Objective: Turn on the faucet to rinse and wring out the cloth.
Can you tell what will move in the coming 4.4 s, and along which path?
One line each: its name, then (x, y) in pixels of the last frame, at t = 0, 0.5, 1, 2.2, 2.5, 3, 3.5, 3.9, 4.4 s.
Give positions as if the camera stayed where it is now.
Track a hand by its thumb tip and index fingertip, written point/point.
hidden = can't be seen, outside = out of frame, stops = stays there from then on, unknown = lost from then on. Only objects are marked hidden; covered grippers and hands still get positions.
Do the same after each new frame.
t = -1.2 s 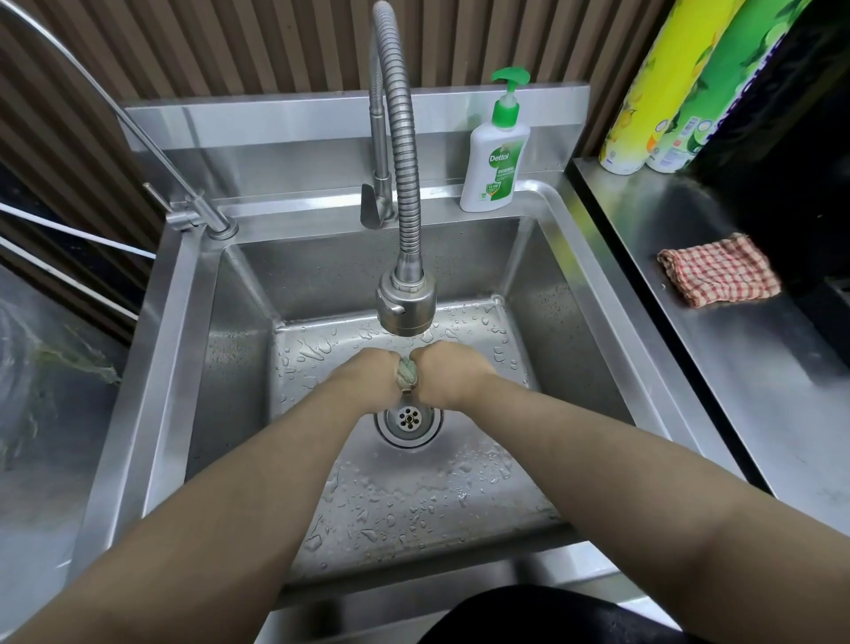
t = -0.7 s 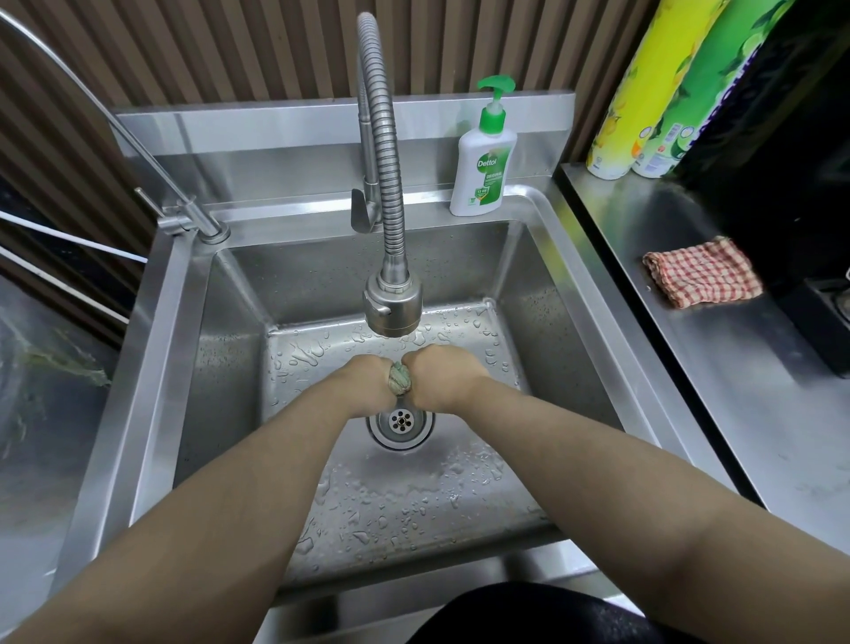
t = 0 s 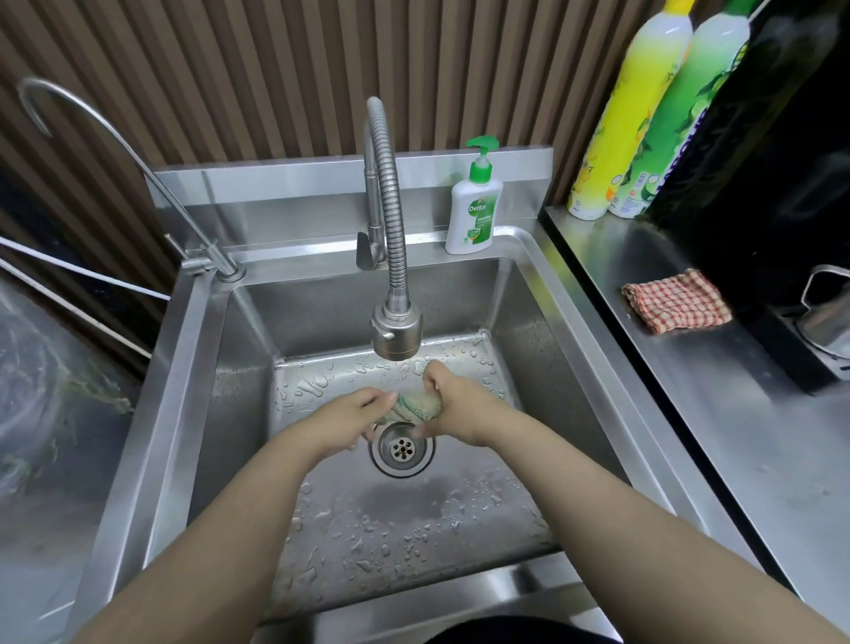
pale green cloth: (413, 406) (393, 404) (399, 397) (404, 400) (391, 419) (536, 403) (848, 304) (745, 398) (750, 391)
left hand: (397, 395)/(399, 404) (379, 414)/(371, 376) (390, 385)/(391, 383) (343, 363)/(360, 357) (415, 387)/(421, 376) (513, 376)/(522, 370) (833, 289)/(811, 297) (740, 350)/(713, 357) (751, 386)/(754, 372)
right hand: (411, 436)/(431, 394) (404, 394)/(421, 406) (415, 395)/(426, 402) (478, 398)/(491, 399) (418, 410)/(423, 386) (582, 350)/(575, 355) outside (800, 378)/(791, 395) (778, 404)/(769, 384)

